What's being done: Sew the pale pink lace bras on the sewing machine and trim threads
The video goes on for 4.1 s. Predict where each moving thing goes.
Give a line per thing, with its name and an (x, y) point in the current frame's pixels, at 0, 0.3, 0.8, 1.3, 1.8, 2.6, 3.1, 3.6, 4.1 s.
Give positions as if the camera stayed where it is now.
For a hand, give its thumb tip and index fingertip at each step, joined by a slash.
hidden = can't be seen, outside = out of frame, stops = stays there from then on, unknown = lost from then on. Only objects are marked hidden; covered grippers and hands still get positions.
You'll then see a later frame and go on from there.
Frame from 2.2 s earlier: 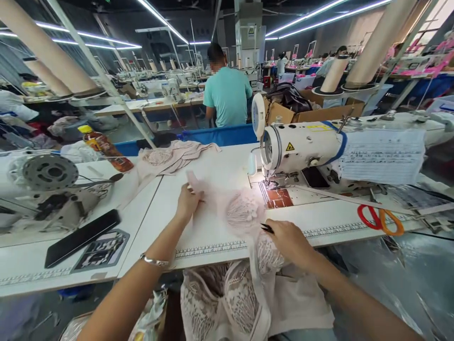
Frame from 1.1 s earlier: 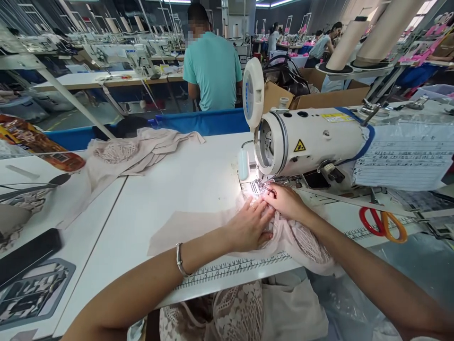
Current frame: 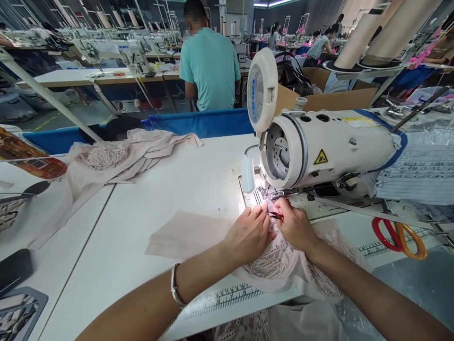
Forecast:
pale pink lace bra: (294, 260) (295, 262) (294, 262) (293, 262) (294, 261) (292, 258) (281, 247) (278, 245) (276, 235)
small black thread snips: (276, 216) (274, 219) (273, 222) (272, 220) (272, 219) (278, 220) (267, 208) (291, 242) (284, 220)
left hand: (275, 232)/(268, 218) (276, 232)/(268, 217) (276, 231)/(271, 211) (274, 231)/(270, 212) (275, 230)/(268, 205) (267, 232)/(271, 222) (259, 222)/(260, 222) (269, 235)/(267, 226) (271, 232)/(268, 226)
right hand: (277, 211)/(272, 211) (279, 212)/(269, 208) (279, 215)/(267, 204) (279, 214)/(267, 205) (283, 216)/(266, 202) (284, 215)/(270, 209) (278, 205)/(269, 209) (286, 232)/(291, 242) (291, 219)/(269, 204)

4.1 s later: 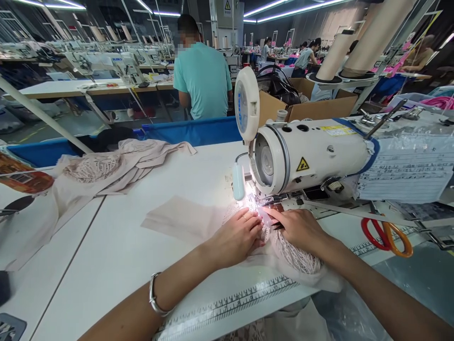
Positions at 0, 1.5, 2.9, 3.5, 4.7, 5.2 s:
pale pink lace bra: (270, 241) (269, 233) (263, 219) (261, 216) (266, 222) (264, 223)
small black thread snips: (277, 225) (281, 216) hidden (281, 218) (276, 209) (277, 220)
left hand: (264, 238)/(262, 232) (266, 234)/(262, 220) (253, 222)/(259, 215) (249, 212)/(254, 215) (258, 230)/(260, 214) (257, 226)/(260, 213)
right hand: (284, 224)/(263, 209) (279, 216)/(274, 210) unknown

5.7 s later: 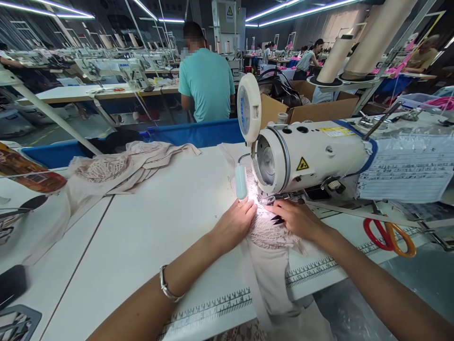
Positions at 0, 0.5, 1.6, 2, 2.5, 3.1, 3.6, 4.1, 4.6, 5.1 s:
pale pink lace bra: (262, 223) (260, 222) (239, 226) (240, 217) (240, 215) (237, 206) (234, 202) (231, 198) (230, 198) (223, 194)
small black thread snips: (281, 219) (282, 219) (279, 225) (280, 228) (280, 227) (279, 226) (283, 228) (284, 229) (282, 227) (282, 225)
left hand: (248, 216)/(258, 208) (265, 232)/(268, 229) (254, 218)/(259, 220) (254, 217)/(255, 221) (253, 217)/(257, 221) (260, 223)/(263, 220) (256, 225)/(264, 218) (251, 217)/(262, 211) (248, 215)/(261, 213) (243, 209)/(256, 206)

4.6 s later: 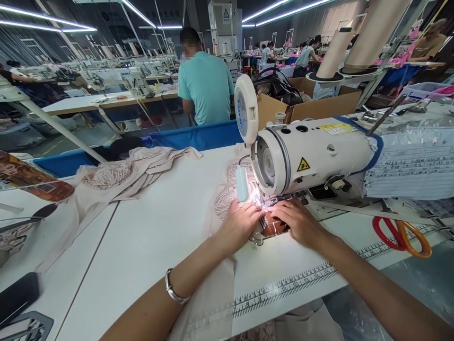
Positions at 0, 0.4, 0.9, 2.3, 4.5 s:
pale pink lace bra: (231, 201) (225, 197) (228, 183) stops
pale pink lace bra: (112, 178) (112, 178) (109, 178) hidden (251, 308)
small black thread snips: (287, 228) (286, 227) (288, 245) (335, 298) (253, 314)
left hand: (251, 217)/(265, 214) (246, 211)/(259, 208) (143, 182)/(134, 171) unknown
right hand: (286, 216)/(271, 221) (291, 217)/(272, 218) (293, 237)/(278, 235) (293, 288)/(284, 327) (244, 323)/(274, 335)

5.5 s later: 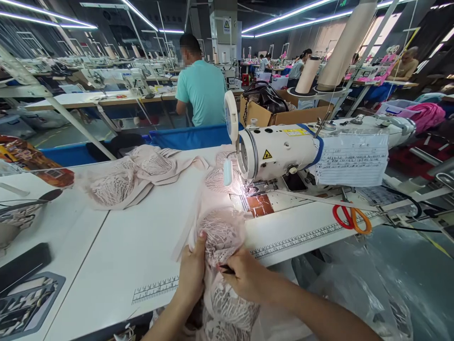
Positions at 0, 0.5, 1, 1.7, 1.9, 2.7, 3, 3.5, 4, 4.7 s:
pale pink lace bra: (223, 265) (233, 242) (268, 232) (267, 236) (267, 236) (266, 238) (265, 240) (267, 240) (265, 238) (257, 233)
small black thread snips: (227, 270) (253, 245) (255, 225) (258, 204) (257, 208) (252, 212) (251, 213) (251, 211) (255, 209) (265, 222)
left hand: (205, 229)/(207, 236) (179, 202)/(170, 191) (257, 232)/(264, 220) (253, 222)/(248, 206) (253, 221)/(249, 207) (250, 222)/(250, 206) (250, 221)/(250, 201) (250, 219)/(248, 200) (245, 221)/(252, 216) (247, 218)/(247, 218)
right hand: (222, 273)/(235, 277) (242, 247)/(247, 257) unknown

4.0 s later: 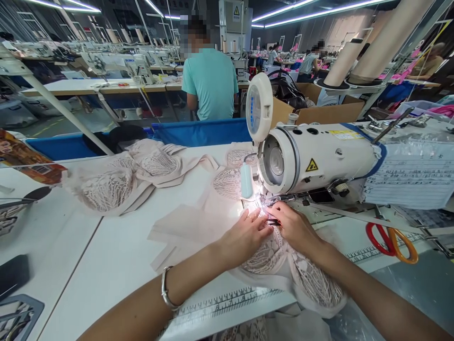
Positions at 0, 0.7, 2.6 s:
pale pink lace bra: (287, 260) (278, 253) (270, 232)
small black thread snips: (273, 222) (287, 240) (281, 218)
left hand: (261, 236)/(269, 230) (265, 234)/(264, 233) (267, 232)/(267, 217)
right hand: (280, 219)/(265, 212) (285, 232)/(285, 236) (285, 215)/(273, 214)

